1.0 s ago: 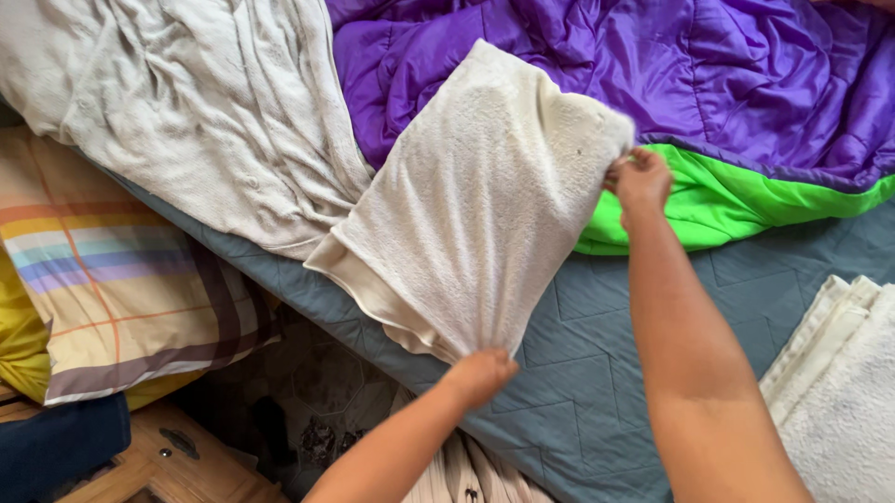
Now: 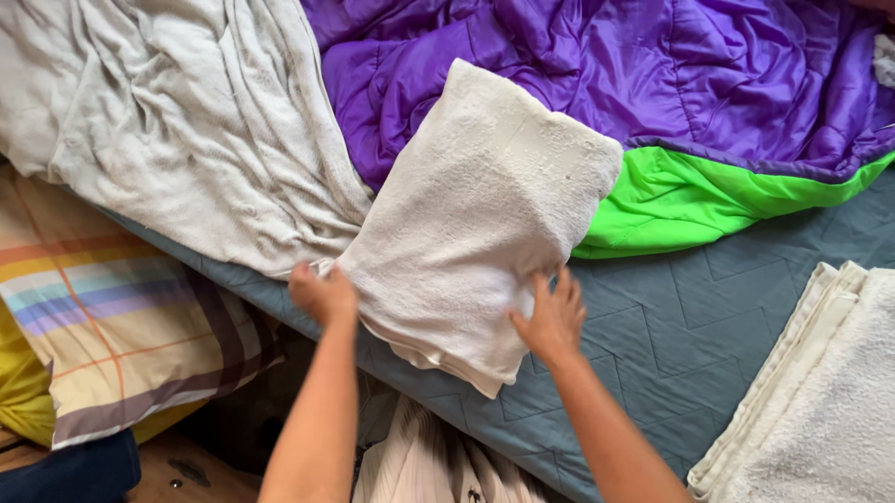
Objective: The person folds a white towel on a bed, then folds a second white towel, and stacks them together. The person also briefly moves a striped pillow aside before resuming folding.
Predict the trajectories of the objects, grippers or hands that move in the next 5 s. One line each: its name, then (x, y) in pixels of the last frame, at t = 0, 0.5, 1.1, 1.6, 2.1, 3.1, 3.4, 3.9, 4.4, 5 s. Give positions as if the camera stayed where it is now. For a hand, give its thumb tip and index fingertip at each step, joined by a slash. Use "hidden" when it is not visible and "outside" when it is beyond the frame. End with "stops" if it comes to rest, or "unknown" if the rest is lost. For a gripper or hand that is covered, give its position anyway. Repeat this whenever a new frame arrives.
folded white towel: (475, 224) (468, 223) (474, 229) (480, 240) (566, 383) outside outside outside (863, 473) outside
left hand: (334, 266)/(306, 265) (458, 260)/(432, 211) (423, 261)/(393, 221) (542, 308)/(585, 291) (659, 460)/(640, 430) outside outside outside (751, 425)/(695, 389) (840, 322)/(826, 309)
right hand: (510, 317)/(538, 275) (518, 195)/(551, 153) (567, 185)/(581, 178) (604, 241)/(585, 233) (748, 353)/(662, 342) outside outside outside outside outside

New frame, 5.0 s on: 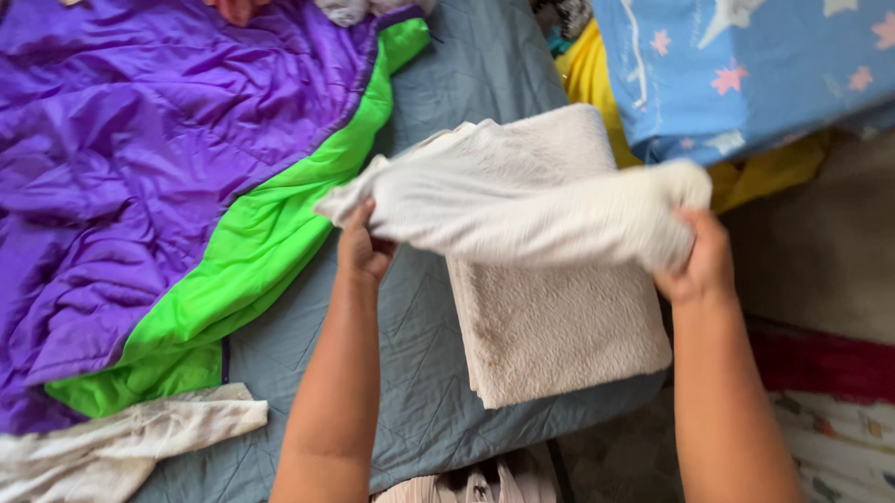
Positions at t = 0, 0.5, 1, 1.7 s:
folded white towel: (510, 207) (469, 185) (517, 245) (514, 234)
left hand: (371, 201)/(377, 195) (433, 356)/(452, 327) (568, 345)/(575, 350) (450, 313)/(422, 321)
right hand: (686, 205)/(660, 185) (635, 48)/(598, 45) (583, 166)/(569, 167) (556, 257)/(569, 213)

